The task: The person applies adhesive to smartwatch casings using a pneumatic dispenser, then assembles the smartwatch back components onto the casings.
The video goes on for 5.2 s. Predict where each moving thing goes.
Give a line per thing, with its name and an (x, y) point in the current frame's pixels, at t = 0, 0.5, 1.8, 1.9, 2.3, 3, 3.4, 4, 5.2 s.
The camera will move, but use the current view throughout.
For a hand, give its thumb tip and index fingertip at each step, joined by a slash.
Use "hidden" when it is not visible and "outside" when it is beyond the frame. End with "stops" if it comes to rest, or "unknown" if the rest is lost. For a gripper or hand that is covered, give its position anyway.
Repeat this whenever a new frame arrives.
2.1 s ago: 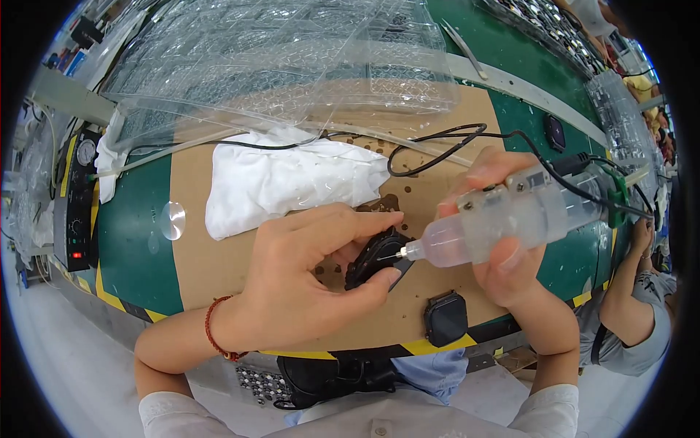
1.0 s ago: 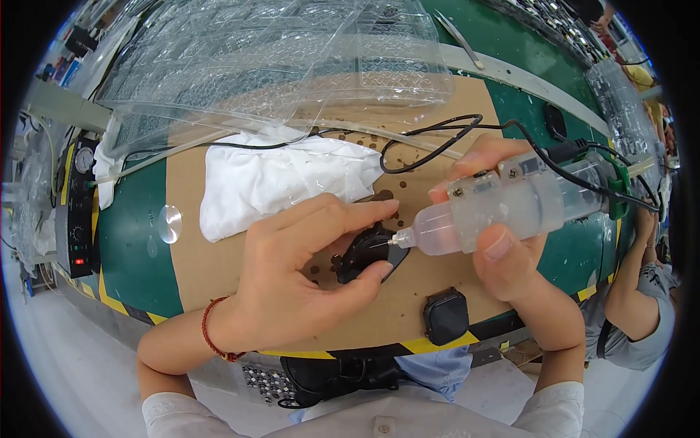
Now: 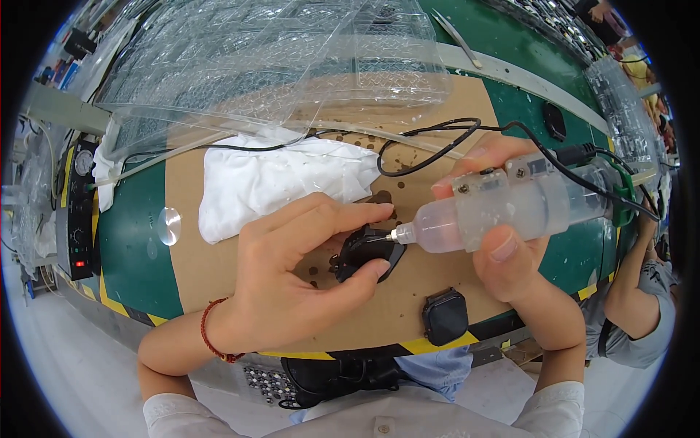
clear adhesive dispenser syringe: (506, 208) (503, 222) (504, 217) (506, 215) (510, 211) (510, 209) (511, 211) (509, 220) (512, 213)
left hand: (369, 262)/(381, 211) (367, 267)/(378, 215) (372, 262)/(379, 215) (372, 262)/(378, 213) (373, 262)/(383, 220) (372, 264)/(375, 216) (366, 272)/(368, 223) (369, 264)/(362, 218) (364, 262)/(371, 213)
right hand: (500, 242)/(469, 147) (479, 294)/(461, 162) (481, 297)/(465, 160) (484, 302)/(468, 161) (504, 249)/(470, 151) (510, 240)/(473, 149) (508, 244)/(475, 149) (499, 255)/(479, 153) (505, 248)/(480, 144)

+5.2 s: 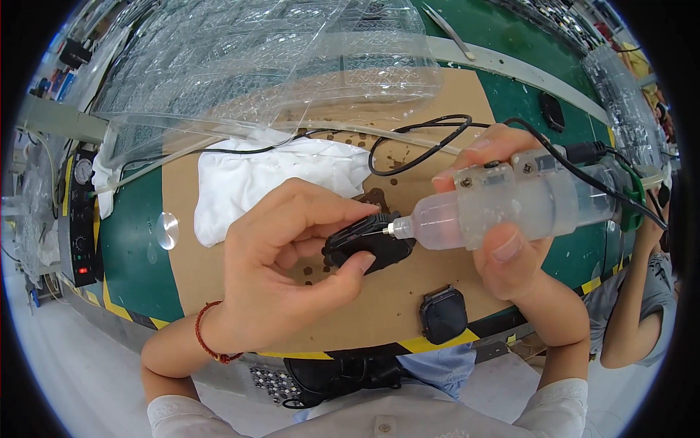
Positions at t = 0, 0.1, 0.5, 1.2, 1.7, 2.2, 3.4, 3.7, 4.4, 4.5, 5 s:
black smartwatch casing: (369, 244) (368, 245) (366, 247) (363, 251) (359, 250) (353, 244) (343, 234) (343, 235) (314, 213) (252, 191) (619, 196)
clear adhesive dispenser syringe: (507, 207) (509, 208) (509, 206) (510, 208) (512, 205) (518, 204) (515, 205) (512, 207) (518, 153) (479, 134) (370, 100)
left hand: (359, 261)/(363, 211) (357, 265)/(364, 214) (358, 275)/(356, 204) (358, 266)/(377, 206) (355, 271)/(355, 205) (351, 264)/(342, 193) (342, 255)/(328, 184) (342, 253)/(328, 182) (303, 224)/(288, 157) (248, 204)/(232, 131) (621, 190)/(615, 160)
right hand: (499, 244)/(473, 136) (499, 246)/(474, 136) (501, 243)/(476, 134) (499, 247)/(475, 137) (508, 243)/(477, 135) (514, 232)/(483, 131) (510, 230)/(482, 137) (507, 240)/(480, 140) (497, 164)/(472, 116) (448, 153)/(433, 136) (367, 169)/(374, 166)

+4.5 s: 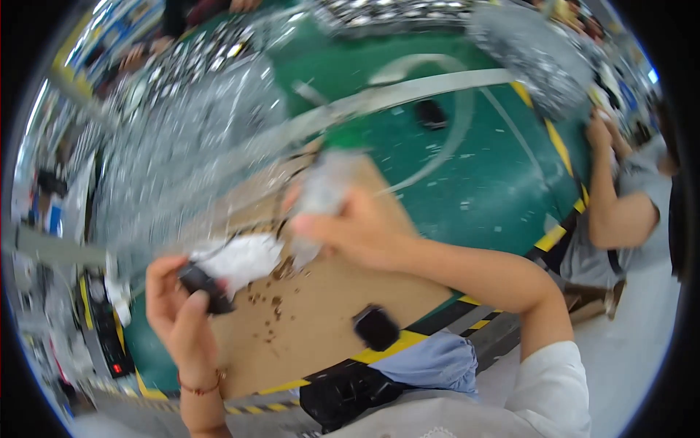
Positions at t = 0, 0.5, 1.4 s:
black smartwatch casing: (206, 288) (508, 153) (477, 122)
clear adhesive dispenser syringe: (322, 197) (260, 200) (286, 201)
left hand: (203, 297)/(182, 259) (503, 148)/(489, 124) (242, 109)/(200, 87)
right hand: (294, 227)/(294, 214) (279, 247)/(285, 242) (271, 247)/(262, 237)

